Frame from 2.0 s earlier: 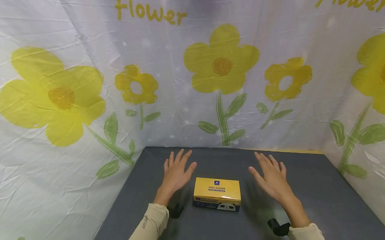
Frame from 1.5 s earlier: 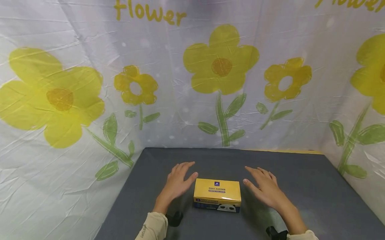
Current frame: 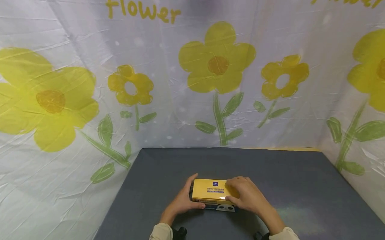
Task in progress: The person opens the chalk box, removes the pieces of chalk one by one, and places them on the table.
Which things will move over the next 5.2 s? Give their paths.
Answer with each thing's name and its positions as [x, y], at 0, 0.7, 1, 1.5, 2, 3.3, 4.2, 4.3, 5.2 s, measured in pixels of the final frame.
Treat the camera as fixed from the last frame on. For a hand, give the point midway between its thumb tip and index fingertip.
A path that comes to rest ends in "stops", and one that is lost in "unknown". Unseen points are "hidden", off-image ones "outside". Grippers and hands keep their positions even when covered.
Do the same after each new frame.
right hand: [222, 191] [218, 194] [216, 193] [214, 193] [214, 192] [235, 190] [233, 188] [232, 186] [231, 176]

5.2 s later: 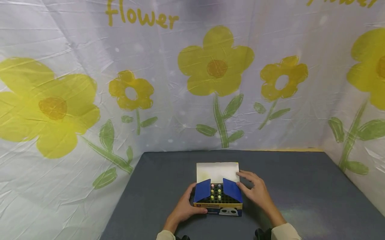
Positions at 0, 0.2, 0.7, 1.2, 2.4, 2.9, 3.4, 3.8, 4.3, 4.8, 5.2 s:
left hand: [200, 194] [199, 194] [200, 194] [199, 194] [205, 188] [197, 182] [186, 183] [188, 191] [191, 194] stops
right hand: [233, 178] [232, 177] [230, 175] [231, 175] [225, 190] [230, 182] [243, 185] [244, 191] [238, 194] stops

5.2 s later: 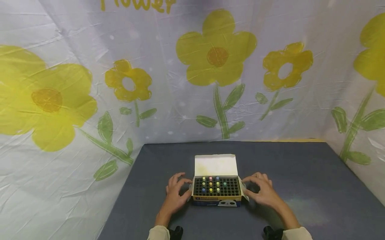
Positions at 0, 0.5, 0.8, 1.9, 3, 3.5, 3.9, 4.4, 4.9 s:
teal green chalk stick: [225, 184] [225, 184] [225, 184] [225, 184] [224, 184] [224, 182] [227, 178] [241, 179] [261, 186]
left hand: [189, 186] [193, 181] stops
right hand: [238, 185] [242, 184] [237, 182] [221, 183] [220, 183] [219, 180] [223, 172] [239, 170] [257, 176]

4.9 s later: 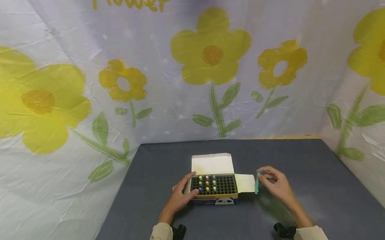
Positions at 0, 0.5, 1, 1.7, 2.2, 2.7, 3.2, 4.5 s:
teal green chalk stick: [257, 184] [266, 197] [266, 202] stops
right hand: [254, 174] [261, 186] [258, 192] [258, 189] [253, 175] [240, 173] [222, 182] [209, 189]

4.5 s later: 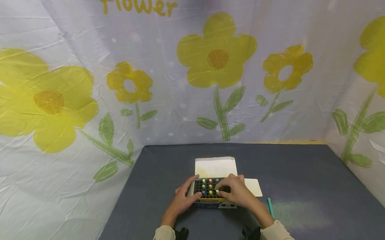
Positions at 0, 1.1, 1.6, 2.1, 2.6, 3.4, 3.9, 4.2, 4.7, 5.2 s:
pale yellow chalk stick: [217, 191] [217, 187] [224, 185] [245, 184] [270, 193] [278, 207] stops
right hand: [212, 192] [212, 181] [220, 175] [241, 173] [265, 182] [269, 195] [269, 197] [268, 197] [267, 199] [266, 189]

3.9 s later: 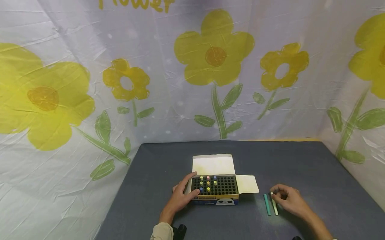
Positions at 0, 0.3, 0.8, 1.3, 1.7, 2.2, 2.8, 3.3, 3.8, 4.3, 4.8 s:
right hand: [265, 193] [265, 194] [263, 196] [262, 186] [257, 180] [244, 178] [226, 178] [214, 180] [211, 182] stops

